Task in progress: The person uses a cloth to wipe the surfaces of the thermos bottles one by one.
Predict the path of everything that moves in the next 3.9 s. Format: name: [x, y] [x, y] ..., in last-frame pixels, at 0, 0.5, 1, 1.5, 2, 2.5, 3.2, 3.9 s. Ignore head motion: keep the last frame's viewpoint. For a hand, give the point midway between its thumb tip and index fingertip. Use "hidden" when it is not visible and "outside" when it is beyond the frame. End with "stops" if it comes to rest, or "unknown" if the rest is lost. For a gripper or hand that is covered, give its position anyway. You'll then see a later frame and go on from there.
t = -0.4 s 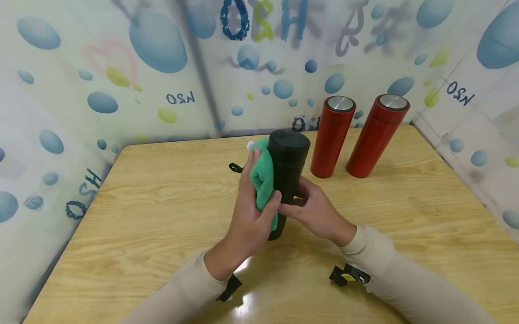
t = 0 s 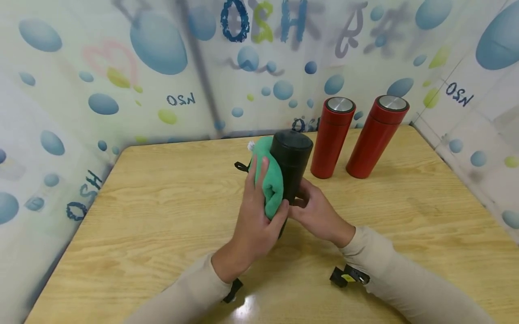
black thermos bottle: [288, 184] [292, 185] [294, 182] [299, 176] [281, 195] [305, 168] [322, 159] [321, 160]
green cloth with black trim: [268, 176] [272, 175] [275, 177] [277, 179] [258, 182] [265, 191] [271, 199] [277, 208]
left hand: [271, 180] [277, 179] [282, 180] [286, 184] [260, 165] [271, 176] [256, 179] [266, 185]
right hand: [275, 190] [273, 191] [276, 189] [283, 183] [272, 192] [288, 178] [300, 174] [306, 170]

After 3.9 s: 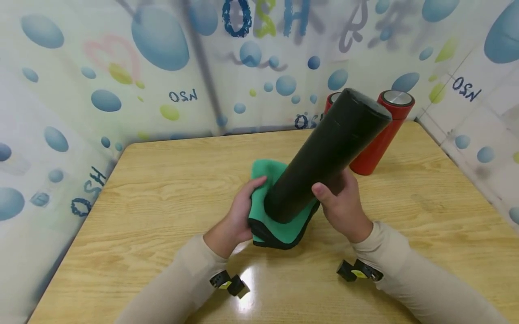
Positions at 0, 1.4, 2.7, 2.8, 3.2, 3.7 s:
black thermos bottle: [324, 157] [275, 187] [289, 178] [290, 171] [290, 148] [289, 138]
green cloth with black trim: [280, 205] [231, 162] [233, 162] [231, 164] [240, 191] [275, 241]
left hand: [268, 182] [227, 151] [220, 151] [215, 152] [243, 176] [297, 265]
right hand: [309, 167] [274, 192] [284, 177] [287, 171] [286, 148] [286, 142]

